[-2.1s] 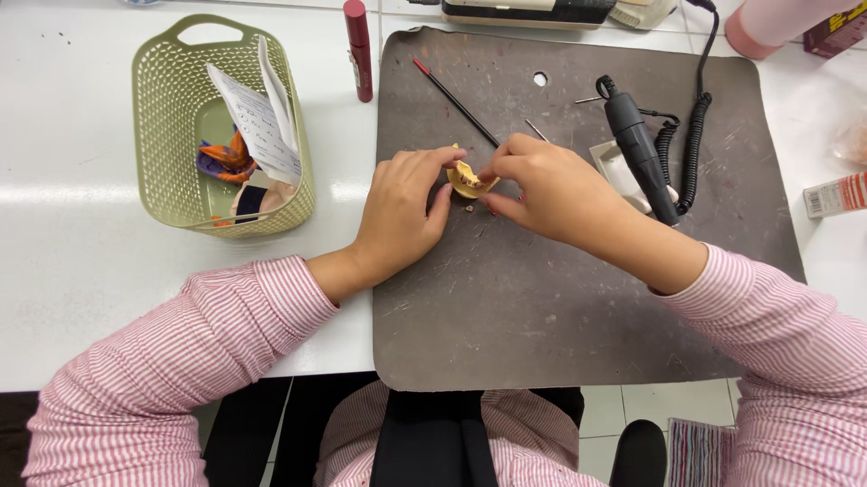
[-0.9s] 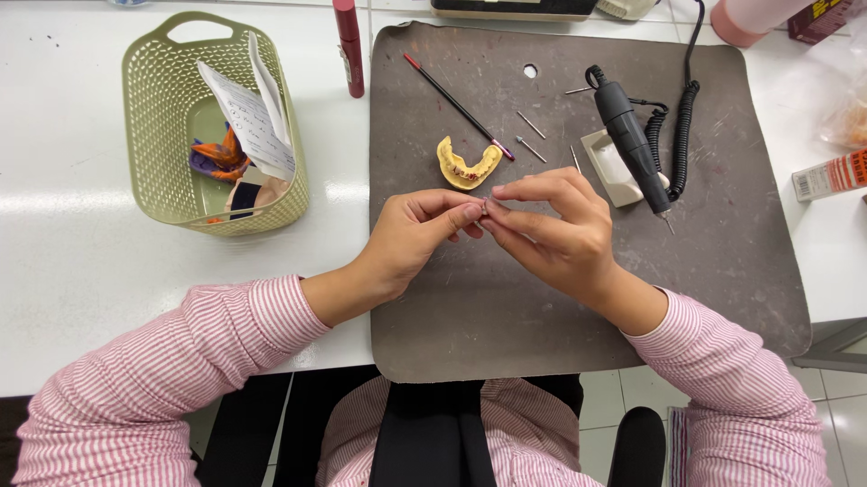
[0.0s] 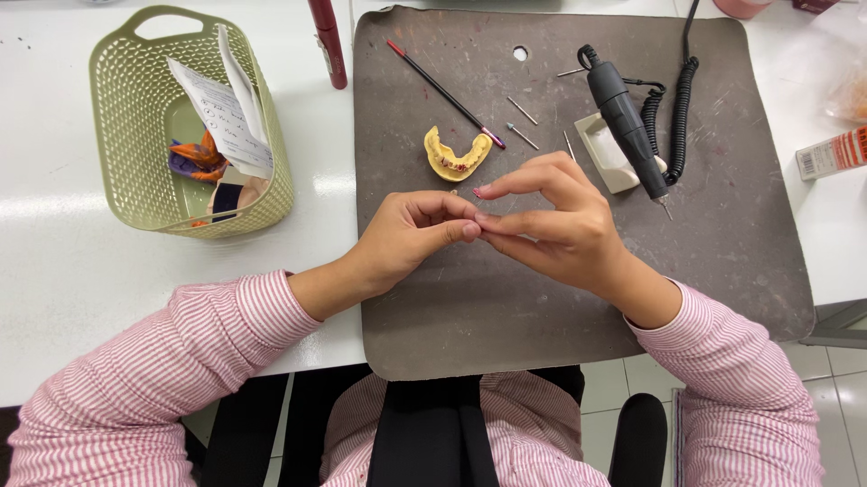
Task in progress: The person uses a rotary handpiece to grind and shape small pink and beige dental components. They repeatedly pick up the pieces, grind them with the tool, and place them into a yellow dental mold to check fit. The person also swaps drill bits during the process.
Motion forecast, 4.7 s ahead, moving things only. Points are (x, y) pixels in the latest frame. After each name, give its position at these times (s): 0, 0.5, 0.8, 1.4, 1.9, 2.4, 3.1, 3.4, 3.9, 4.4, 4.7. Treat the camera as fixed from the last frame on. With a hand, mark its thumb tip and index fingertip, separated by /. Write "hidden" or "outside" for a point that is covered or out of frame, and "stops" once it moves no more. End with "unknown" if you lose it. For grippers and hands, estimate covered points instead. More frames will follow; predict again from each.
black rotary handpiece: (626, 126) (626, 126) (629, 116) (675, 101) outside outside (750, 72) (724, 313) (617, 379) (586, 388) (590, 385)
small beige dental crown: (478, 221) (485, 226) (493, 231) (484, 228) (483, 229) (476, 224) (472, 217) (477, 234) (508, 293) (498, 295) (499, 298)
left hand: (470, 227)/(483, 221) (477, 235)/(488, 228) (479, 233)/(491, 230) (470, 230)/(484, 227) (471, 229)/(484, 229) (468, 225)/(482, 227) (463, 217)/(478, 218) (467, 237)/(480, 235) (498, 290)/(510, 282) (490, 296)/(497, 291) (491, 299)/(499, 295)
right hand: (482, 235)/(486, 223) (496, 247)/(487, 233) (600, 169)/(650, 108) (689, 100)/(668, 125) (688, 12)/outside outside (804, 67)/(703, 124) (632, 331)/(654, 289) (552, 324)/(587, 313) (511, 325)/(547, 316) (510, 323)/(544, 315)

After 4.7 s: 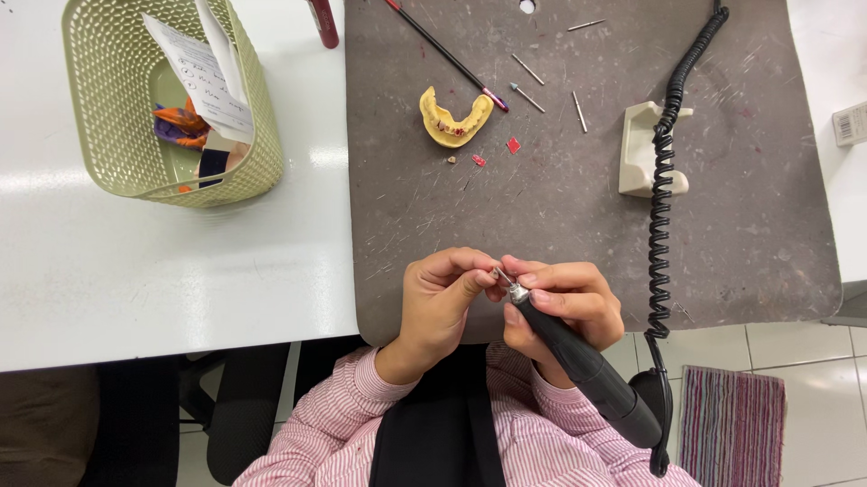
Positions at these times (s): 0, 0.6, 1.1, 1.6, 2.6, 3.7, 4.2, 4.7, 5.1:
black rotary handpiece: (587, 365) (586, 364) (581, 366) (590, 370) (570, 373) stops

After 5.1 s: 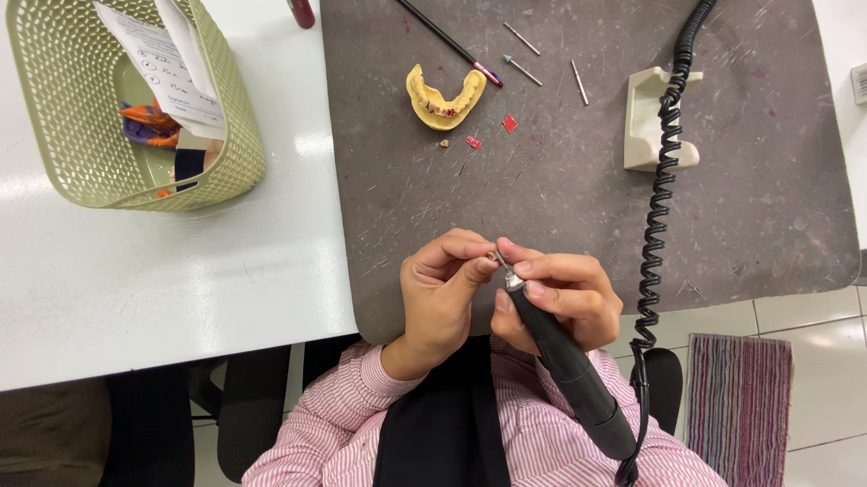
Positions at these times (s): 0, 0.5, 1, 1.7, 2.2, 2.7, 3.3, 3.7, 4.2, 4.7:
black rotary handpiece: (573, 368) (579, 363) (565, 366) (574, 367) (580, 368) (573, 366) (584, 364) (582, 370) (599, 365) (584, 365)
right hand: (498, 288)/(535, 285) (501, 289)/(541, 283) (493, 292)/(534, 288) (496, 291)/(536, 287) (498, 298)/(538, 287) (494, 296)/(537, 289) (503, 296)/(547, 289) (502, 307)/(543, 298) (516, 307)/(557, 293) (506, 302)/(549, 291)

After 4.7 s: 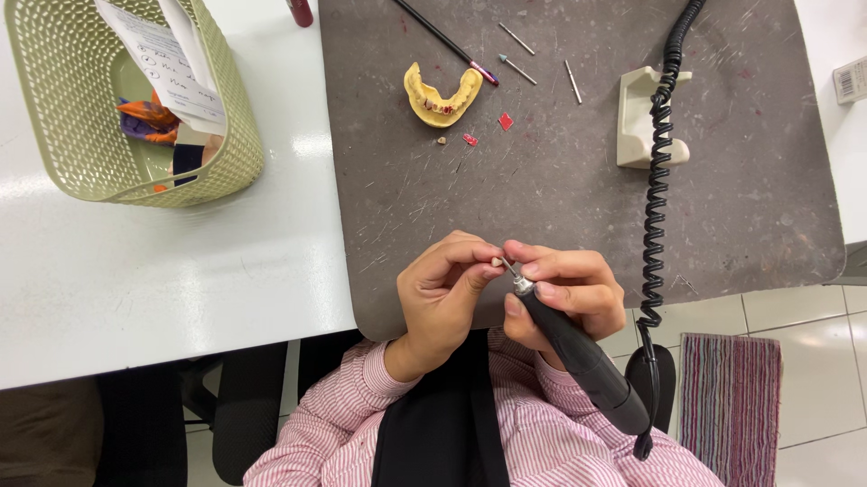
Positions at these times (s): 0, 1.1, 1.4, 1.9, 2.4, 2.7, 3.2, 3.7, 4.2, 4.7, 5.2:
black rotary handpiece: (583, 356) (603, 348) (611, 344) (624, 344) (641, 328) (645, 332) (650, 331) (646, 331) (638, 339) (629, 346) (629, 346)
small beige dental crown: (496, 262) (494, 264) (499, 262) (507, 265) (514, 268) stops
left hand: (494, 265)/(496, 254) (494, 266)/(495, 258) (497, 266)/(498, 258) (504, 268)/(506, 260) (508, 270)/(513, 264) stops
right hand: (506, 295)/(548, 283) (511, 293)/(545, 278) (517, 294)/(548, 278) (527, 294)/(555, 277) (540, 292)/(567, 273) (543, 293)/(569, 274) (546, 294)/(571, 274) (545, 293)/(572, 275) (542, 297)/(569, 279) stops

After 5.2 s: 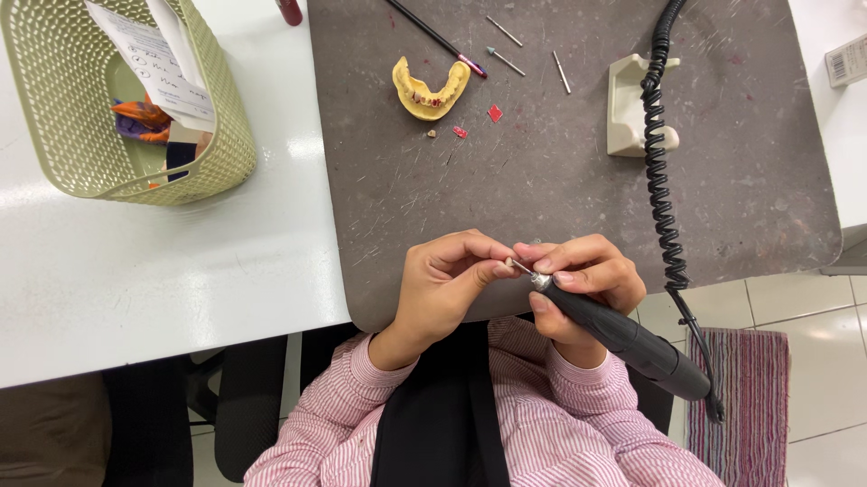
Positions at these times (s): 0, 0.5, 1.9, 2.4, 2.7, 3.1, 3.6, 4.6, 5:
left hand: (506, 266)/(512, 259) (504, 265)/(508, 257) (504, 258)/(496, 255) (505, 257)/(498, 251) (506, 251)/(495, 246) (508, 252)/(498, 244) (507, 253)/(497, 241) (504, 252)/(494, 246) (500, 252)/(491, 246)

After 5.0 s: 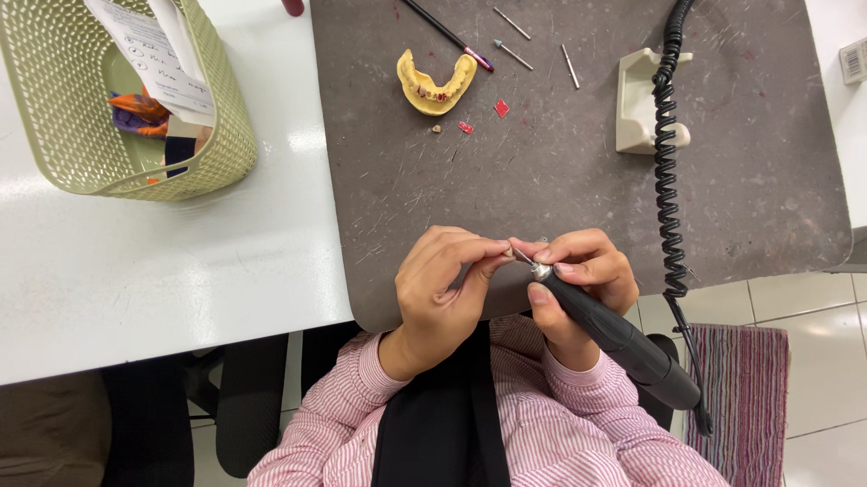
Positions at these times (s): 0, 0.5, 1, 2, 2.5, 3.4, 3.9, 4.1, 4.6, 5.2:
black rotary handpiece: (618, 337) (612, 339) (612, 340) (610, 344) (602, 345) (609, 346) (607, 345) (609, 346) (606, 347) (649, 308)
right hand: (533, 283)/(566, 267) (526, 281)/(557, 268) (527, 280)/(559, 267) (529, 283)/(568, 270) (520, 284)/(561, 271) (525, 285)/(561, 270) (524, 288)/(560, 272) (523, 285)/(562, 271) (522, 282)/(562, 269) (573, 246)/(593, 236)

